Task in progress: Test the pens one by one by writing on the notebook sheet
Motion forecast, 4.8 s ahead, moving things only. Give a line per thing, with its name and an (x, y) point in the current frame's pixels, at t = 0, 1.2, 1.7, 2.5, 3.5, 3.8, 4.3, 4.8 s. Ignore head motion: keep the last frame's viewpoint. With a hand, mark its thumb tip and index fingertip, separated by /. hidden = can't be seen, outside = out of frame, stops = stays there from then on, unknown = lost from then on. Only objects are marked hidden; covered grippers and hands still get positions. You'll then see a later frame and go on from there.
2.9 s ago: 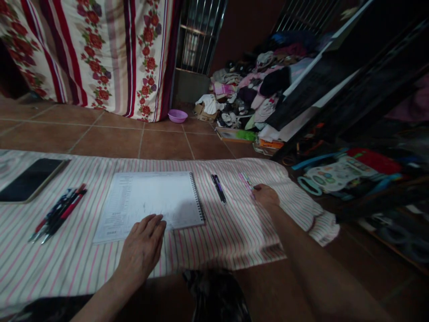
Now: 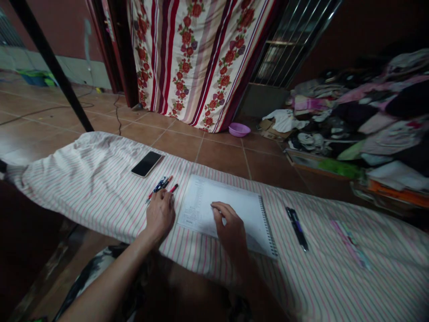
red pen with black grip: (172, 191) (191, 191) (206, 196) (213, 199) (217, 209) (219, 209) stops
left hand: (172, 200)/(174, 197) (195, 193)/(193, 191) (210, 199)/(207, 194) (214, 203)/(213, 198) (215, 214)/(217, 208) (217, 214)/(217, 209) (220, 217)/(221, 210) (219, 216)/(219, 213)
right hand: (218, 210)/(210, 207) (223, 211)/(218, 204) (224, 207)/(222, 203) (236, 203)/(232, 202) (236, 206)/(232, 205) stops

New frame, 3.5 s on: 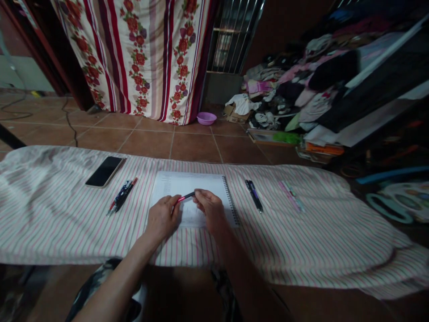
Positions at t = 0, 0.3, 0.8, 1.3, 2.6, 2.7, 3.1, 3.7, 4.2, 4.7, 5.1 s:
red pen with black grip: (182, 199) (184, 198) (185, 199) (186, 200) (199, 199) (200, 200) (201, 200) (189, 205) (187, 199) stops
left hand: (179, 204)/(182, 198) (181, 203)/(183, 198) (184, 205)/(186, 199) (183, 205)/(185, 202) (193, 210)/(198, 200) (193, 210)/(197, 200) (193, 211)/(199, 201) (191, 212)/(190, 200) (182, 208)/(185, 198) stops
right hand: (195, 191)/(194, 191) (195, 191)/(194, 192) (194, 191)/(193, 193) (195, 192)/(193, 194) (212, 188)/(212, 188) (212, 187)/(212, 188) (213, 185)/(213, 188) (205, 188)/(205, 190) (195, 192)/(194, 192) stops

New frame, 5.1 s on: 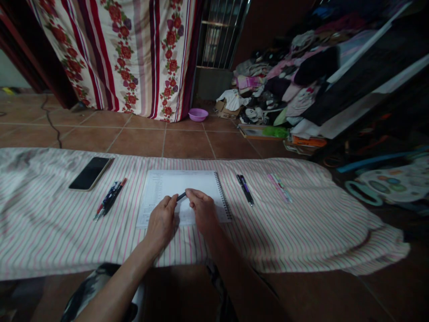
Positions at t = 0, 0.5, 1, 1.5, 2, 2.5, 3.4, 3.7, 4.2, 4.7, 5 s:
left hand: (171, 209)/(179, 196) (172, 206)/(180, 202) (176, 205)/(179, 197) (177, 204)/(179, 200) (177, 203)/(178, 204) (175, 201)/(176, 201) (176, 203)/(177, 203) (176, 203)/(177, 204) (177, 203)/(177, 203) (178, 205)/(177, 203) (179, 205)/(179, 203)
right hand: (187, 190)/(185, 191) (187, 191)/(185, 190) (187, 192)/(185, 190) (186, 192)/(184, 190) (186, 192)/(185, 195) (189, 189)/(184, 194) (185, 191)/(182, 192) (184, 193)/(184, 196) (185, 193)/(185, 195) (187, 194)/(188, 198) (188, 195)/(190, 198)

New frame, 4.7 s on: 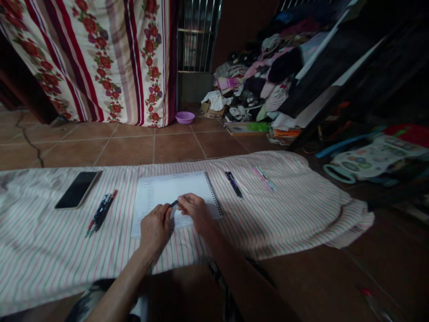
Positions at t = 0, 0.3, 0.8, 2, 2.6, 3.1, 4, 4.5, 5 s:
small pen tip cone: hidden hidden hidden hidden hidden (182, 190) (195, 193) (197, 191) hidden
left hand: (170, 209)/(170, 207) (172, 209)/(171, 207) (170, 207)/(170, 205) (170, 200)/(170, 199) stops
right hand: (178, 197)/(179, 201) (179, 198)/(181, 201) (182, 196)/(182, 199) (180, 190)/(180, 192) (181, 189)/(179, 193) (184, 188)/(182, 192) (197, 192)/(196, 195) (199, 194)/(195, 192) (194, 191)/(190, 192)

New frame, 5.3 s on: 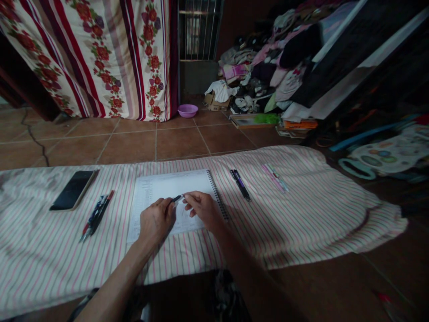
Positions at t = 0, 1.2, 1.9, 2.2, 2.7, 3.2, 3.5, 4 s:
right hand: (185, 196)/(182, 200) (184, 194)/(183, 200) (177, 197)/(179, 202) (178, 198)/(179, 203) (177, 197)/(179, 202) (175, 198)/(178, 205) stops

